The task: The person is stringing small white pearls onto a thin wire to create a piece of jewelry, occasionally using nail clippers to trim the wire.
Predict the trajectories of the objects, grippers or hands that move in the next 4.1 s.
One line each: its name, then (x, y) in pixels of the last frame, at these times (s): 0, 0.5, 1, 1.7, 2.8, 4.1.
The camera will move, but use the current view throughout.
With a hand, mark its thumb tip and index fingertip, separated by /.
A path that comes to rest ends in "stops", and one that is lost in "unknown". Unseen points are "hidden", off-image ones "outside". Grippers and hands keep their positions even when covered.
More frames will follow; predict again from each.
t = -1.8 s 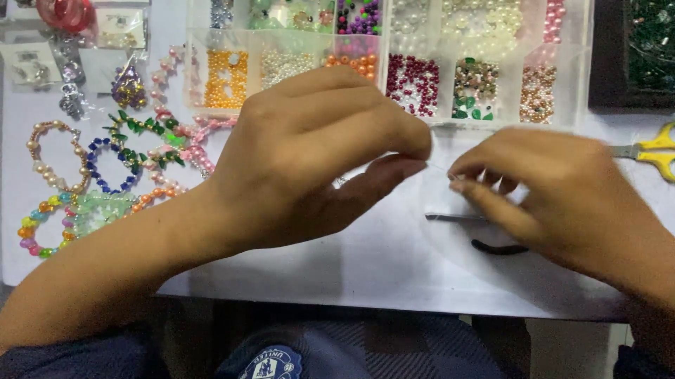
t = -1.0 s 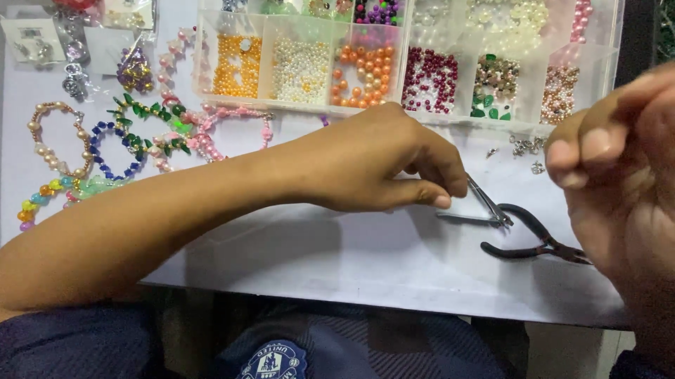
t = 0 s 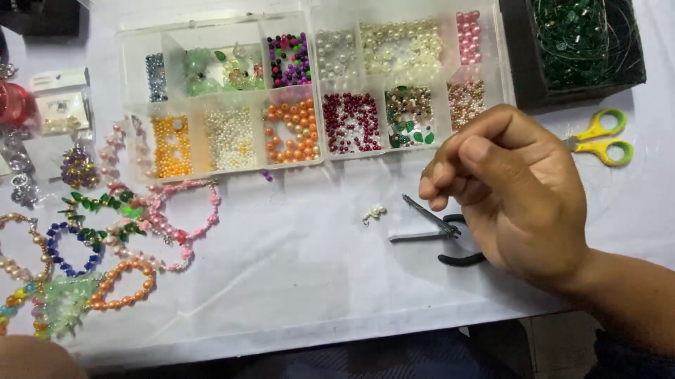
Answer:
left hand: (338, 150)/(334, 149) (275, 98)/(271, 100) (303, 108)/(298, 111) (330, 106)/(315, 122) (384, 22)/(391, 50) (359, 18)/(378, 45)
right hand: (470, 146)/(455, 157) (458, 150)/(451, 163) (447, 154)/(438, 168) (430, 168)/(422, 174) (413, 186)/(409, 193) (412, 187)/(409, 196)

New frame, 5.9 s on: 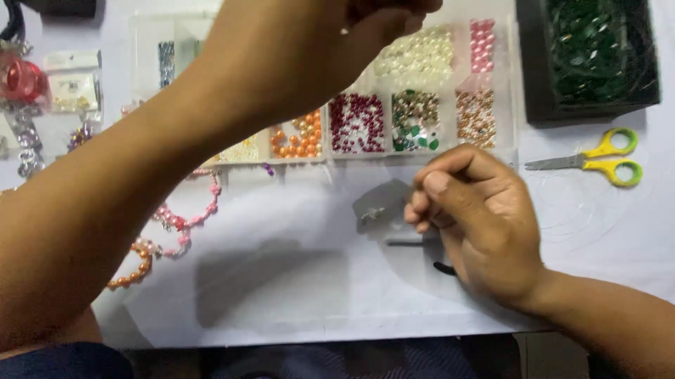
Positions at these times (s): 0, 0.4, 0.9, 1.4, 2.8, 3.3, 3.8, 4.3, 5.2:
thin wire strung with white pearls and a clasp: (371, 216) (366, 216) (360, 212) (361, 212) (356, 230) (352, 228) (348, 227) (346, 226) (328, 236)
large white pearl: hidden hidden (353, 187) (354, 181) (376, 209) hidden hidden hidden hidden
left hand: (420, 17)/(407, 14) (353, 173)/(346, 170) (353, 195)/(354, 180) (352, 188)/(360, 170) (370, 204)/(357, 193) (417, 233)/(448, 185) (415, 229)/(424, 226) (372, 207)/(374, 215) (346, 226)/(347, 218)
right hand: (430, 179)/(425, 185) (434, 181)/(432, 174) (392, 202)/(400, 206) (382, 211)/(390, 217) (380, 212)/(385, 205) (438, 214)/(451, 201) (577, 123)/(554, 104) (591, 48)/(567, 54) (518, 75)/(523, 55)

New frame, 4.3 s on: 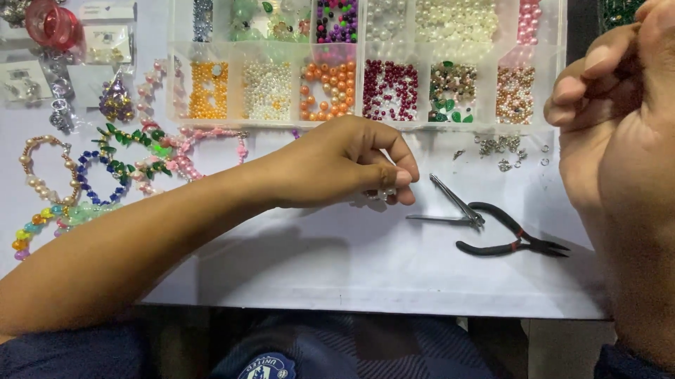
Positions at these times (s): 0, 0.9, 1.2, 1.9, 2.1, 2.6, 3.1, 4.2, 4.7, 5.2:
thin wire strung with white pearls and a clasp: (380, 195) (361, 204) (357, 199) (348, 186) (345, 184) (349, 185) (350, 185) (344, 175) stops
left hand: (410, 175)/(411, 185) (379, 195)/(382, 187) (367, 197)/(372, 174) (268, 63)/(277, 61) (253, 68)/(272, 81) (239, 85)/(259, 101) (282, 39)/(280, 45) (366, 134)/(378, 139) (366, 138)/(379, 139) (371, 146)/(379, 141)
right hand: (665, 16)/(634, 25) (580, 44)/(586, 24) (583, 40)/(573, 36) (458, 106)/(461, 96) (427, 127)/(424, 116) (410, 149)/(409, 141) (397, 156)/(398, 147) (407, 149)/(411, 156) (406, 154)/(411, 158) (399, 160)/(407, 161)

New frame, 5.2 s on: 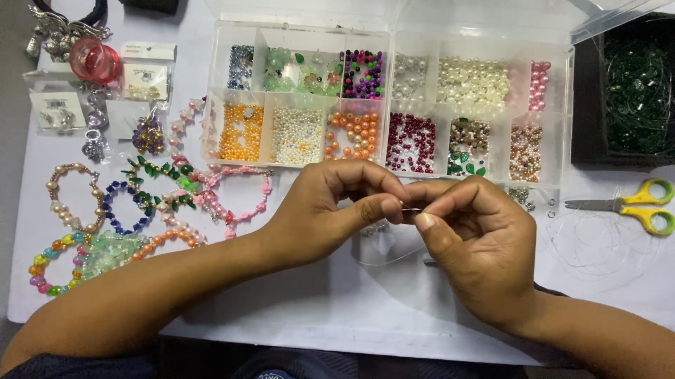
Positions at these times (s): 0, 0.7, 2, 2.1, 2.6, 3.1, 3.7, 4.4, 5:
small white pearl: hidden hidden hidden hidden hidden hidden (393, 191) (395, 199) (403, 206)
left hand: (397, 205)/(403, 199) (388, 190)/(397, 198) (292, 119)/(296, 132) (271, 119)/(279, 142) (272, 116)/(282, 139) (323, 114)/(317, 114) (388, 188)/(397, 200) (392, 196)/(397, 204) (396, 205)/(399, 205)
right hand: (422, 219)/(429, 219) (417, 213)/(407, 199) (416, 211)/(414, 212) (413, 210)/(414, 214) (411, 212)/(410, 216) (423, 200)/(425, 203) (427, 207)/(429, 207) (412, 214)/(419, 219) (405, 216)/(412, 216)

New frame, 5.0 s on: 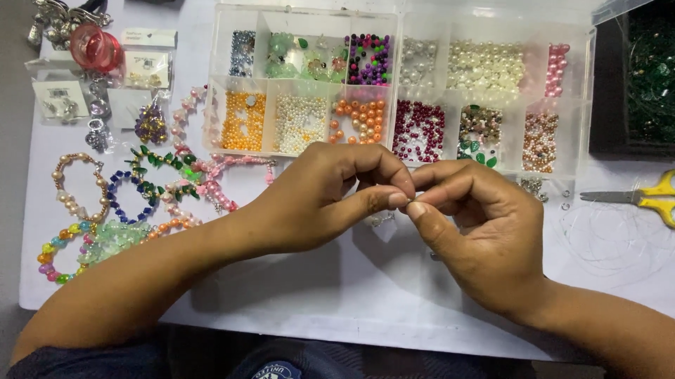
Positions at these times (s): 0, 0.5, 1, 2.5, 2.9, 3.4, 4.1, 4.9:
small white pearl: hidden hidden hidden hidden hidden (395, 173) (401, 186) (406, 198)
left hand: (404, 197)/(407, 198) (399, 170)/(394, 182) (406, 183)/(401, 181) (266, 119)/(278, 128) (309, 96)/(310, 102) (391, 170)/(401, 178) (397, 186)/(405, 189) (402, 192)/(396, 189)
right hand: (413, 209)/(420, 209) (432, 190)/(418, 181) (428, 190)/(419, 188) (427, 189)/(427, 196) (436, 182)/(439, 186) (432, 195)/(437, 193) (421, 203)/(428, 205) (413, 208)/(418, 208)

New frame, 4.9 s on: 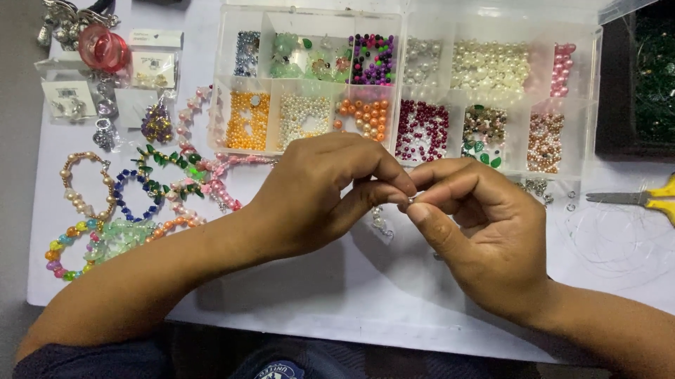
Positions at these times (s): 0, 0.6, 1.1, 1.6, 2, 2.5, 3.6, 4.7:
thin wire strung with white pearls and a clasp: (380, 223) (385, 230) (382, 228) (371, 215) (345, 231) hidden (357, 235) (371, 244)
left hand: (406, 193)/(400, 190) (411, 198)/(408, 191) (405, 214)/(414, 212) (388, 198)/(395, 189) (376, 215)/(379, 214) (358, 224)/(376, 214) (448, 98)/(469, 98) (483, 22)/(501, 57)
right hand: (417, 209)/(422, 209) (418, 212)/(419, 205) (523, 188)/(512, 183) (553, 113)/(561, 93) (575, 111)/(574, 108) (561, 119)/(561, 110) (506, 200)/(509, 207) (491, 205)/(492, 207)

